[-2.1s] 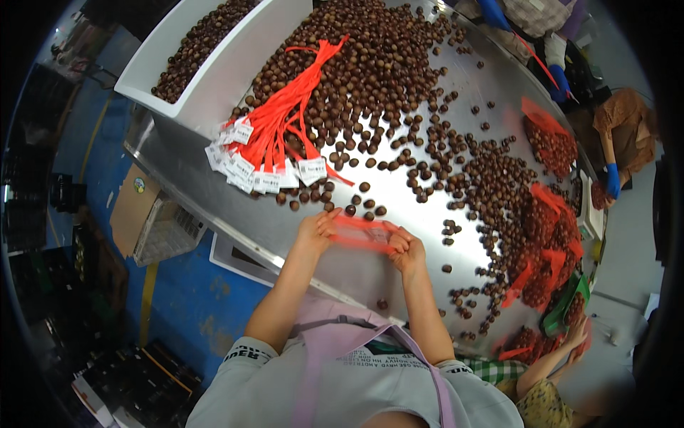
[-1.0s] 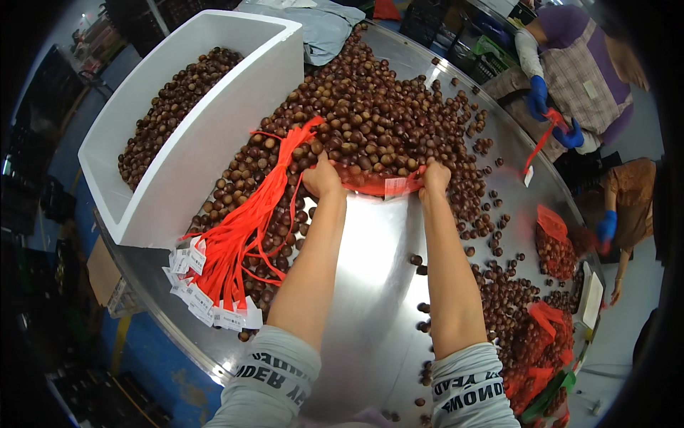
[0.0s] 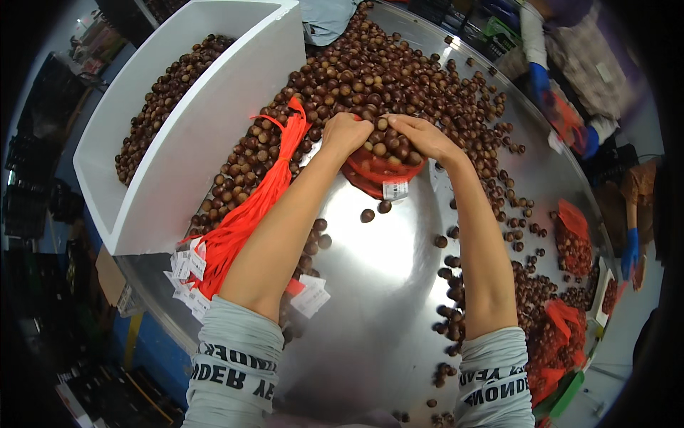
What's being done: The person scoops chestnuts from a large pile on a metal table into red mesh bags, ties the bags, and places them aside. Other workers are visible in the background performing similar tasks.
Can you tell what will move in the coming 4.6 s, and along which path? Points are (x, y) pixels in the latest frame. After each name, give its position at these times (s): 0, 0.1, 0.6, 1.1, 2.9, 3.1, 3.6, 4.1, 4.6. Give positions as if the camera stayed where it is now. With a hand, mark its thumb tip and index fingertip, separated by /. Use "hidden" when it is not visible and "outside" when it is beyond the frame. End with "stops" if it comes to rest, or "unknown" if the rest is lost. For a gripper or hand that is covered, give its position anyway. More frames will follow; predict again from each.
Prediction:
red mesh bag with white tag: (382, 169) (381, 178) (392, 276) outside hidden hidden hidden hidden hidden
left hand: (363, 128)/(358, 127) (364, 142)/(365, 135) (372, 242)/(377, 238) outside/(449, 425) (358, 335)/(339, 315) (349, 324)/(336, 304) (352, 328)/(343, 313) (329, 306)/(288, 275) (254, 208)/(254, 198)
right hand: (390, 121)/(385, 119) (389, 142)/(385, 139) (434, 263)/(440, 242) (430, 415)/(420, 411) (488, 343)/(500, 333) (542, 290)/(551, 283) (500, 266)/(507, 257) (475, 315)/(489, 303) (400, 300)/(421, 285)

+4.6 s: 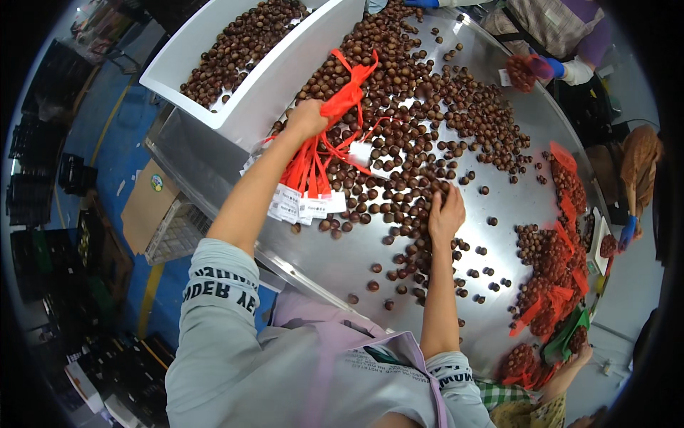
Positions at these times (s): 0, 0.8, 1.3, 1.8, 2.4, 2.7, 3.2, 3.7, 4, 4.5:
red mesh bag with white tag: hidden (336, 164) (492, 175) (469, 220) (406, 228) (402, 220) (411, 222) (445, 291) (428, 209) (375, 219)
bundle of red mesh bags with tags: (315, 134) (297, 130) (293, 130) (293, 131) (300, 146) stops
left hand: (330, 117)/(326, 112) (336, 150)/(342, 136) (332, 172)/(335, 147) (295, 151)/(304, 159) (393, 243)/(403, 207) (314, 191)/(299, 159) (271, 191)/(259, 164) (391, 289)/(390, 295) (373, 255)/(381, 269) (385, 250)/(401, 249)
right hand: (439, 195)/(453, 186) (358, 175)/(365, 168) (535, 275)/(541, 263) (525, 279)/(523, 270) (441, 288)/(450, 281) (439, 286)/(447, 280) (452, 298)/(461, 290) (546, 319)/(551, 304) (516, 273)/(528, 262) (395, 260)/(393, 257)

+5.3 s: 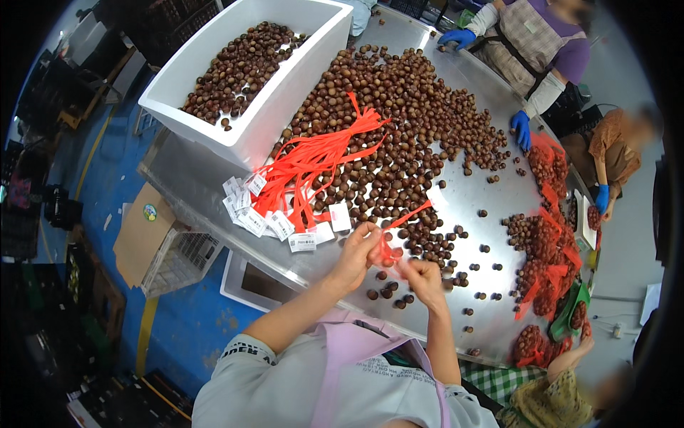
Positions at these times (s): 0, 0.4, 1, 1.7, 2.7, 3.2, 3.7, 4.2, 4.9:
red mesh bag with white tag: (389, 244) (393, 261) (394, 255) (402, 263) (435, 307) (430, 297) (406, 205) (370, 140) (354, 116)
left hand: (380, 237)/(381, 238) (374, 241)/(375, 247) (383, 243)/(385, 255) (385, 257)/(388, 259) (422, 294)/(427, 302) (405, 285)/(417, 284) (369, 198)/(368, 204) (328, 139)/(336, 141) (319, 113)/(329, 110)
right hand: (408, 259)/(414, 279) (418, 249)/(413, 263) (401, 252)/(404, 261) (424, 246)/(418, 249) (463, 290)/(456, 292) (455, 287)/(446, 281) (435, 187)/(438, 188) (393, 113)/(389, 117) (357, 75)/(360, 89)

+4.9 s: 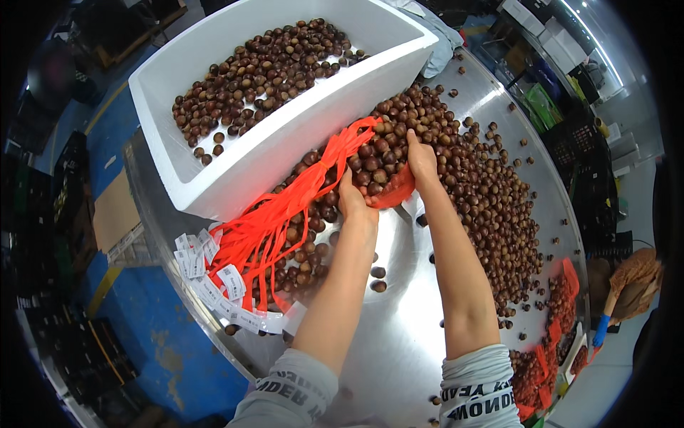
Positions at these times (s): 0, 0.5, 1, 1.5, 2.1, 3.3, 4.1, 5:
red mesh bag with white tag: (387, 184) (387, 183) (390, 178) (446, 274) (397, 408) (457, 270) outside hidden
left hand: (344, 166)/(359, 165) (347, 166)/(357, 160) (362, 172)/(359, 163) (419, 254)/(434, 252) (387, 375)/(398, 383) (456, 234)/(461, 229) (368, 425)/(375, 418) (318, 392)/(314, 375)
right hand: (413, 132)/(409, 148) (380, 132)/(374, 136) (413, 143)/(399, 140) (502, 252)/(482, 247) (438, 398)/(433, 399) (503, 244)/(488, 235) outside (410, 417)/(429, 407)

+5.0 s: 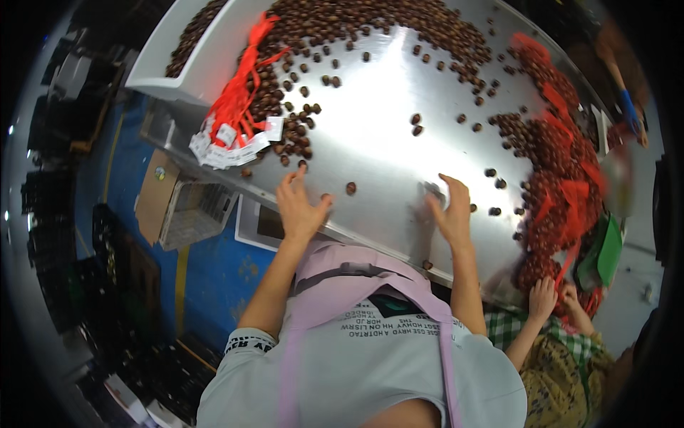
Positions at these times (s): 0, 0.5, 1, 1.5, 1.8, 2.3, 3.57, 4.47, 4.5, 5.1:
red mesh bag with white tag: hidden hidden hidden (329, 144) (320, 142) (357, 176) (369, 190) (379, 189) (379, 190) (368, 193)
bundle of red mesh bags with tags: (235, 102) (235, 102) (232, 101) (246, 117) (257, 115) (236, 111) (245, 99) stops
left hand: (325, 195)/(306, 170) (289, 133)/(277, 122) (254, 120)/(252, 123) (318, 159)/(312, 147) (315, 122)/(311, 97) (276, 83)/(265, 73) (367, 171)/(382, 170) (380, 206)/(381, 197) (379, 206)/(381, 197) (366, 182)/(371, 196)
right hand: (434, 199)/(445, 179) (387, 194)/(388, 177) (393, 181)/(392, 173) (341, 162)/(337, 159) (331, 158)/(328, 167) (430, 222)/(405, 226) (370, 212)/(370, 212) (382, 194)/(381, 197) (381, 194)/(381, 196) (376, 198)/(380, 199)

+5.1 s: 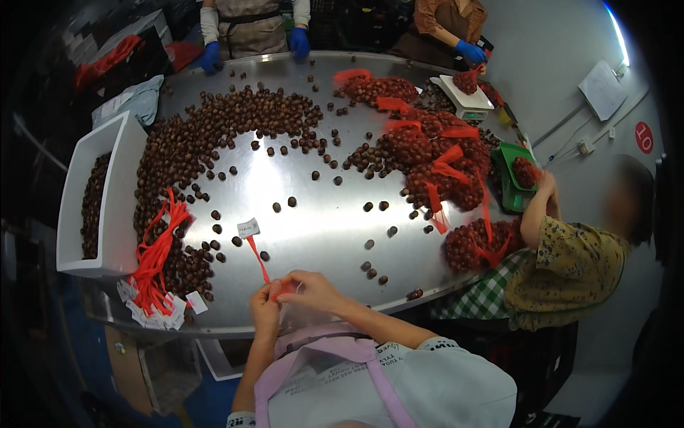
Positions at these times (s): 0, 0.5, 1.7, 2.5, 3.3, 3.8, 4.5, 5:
red mesh bag with white tag: (278, 288) (289, 288) (291, 288) (249, 302) (221, 305) (185, 260) (174, 224) (163, 219)
left hand: (272, 281)/(283, 289) (253, 276)/(266, 288) (274, 284)/(282, 284) (235, 302)/(237, 312) (193, 318)/(197, 307) (161, 277)/(159, 277) (152, 227)/(156, 225) (149, 223)/(148, 220)
right hand: (284, 288)/(289, 288) (304, 268)/(302, 272) (299, 281)/(307, 277) (261, 261)/(256, 269) (240, 282)/(233, 282) (201, 232)/(196, 233) (166, 193)/(163, 199) (153, 192)/(151, 197)

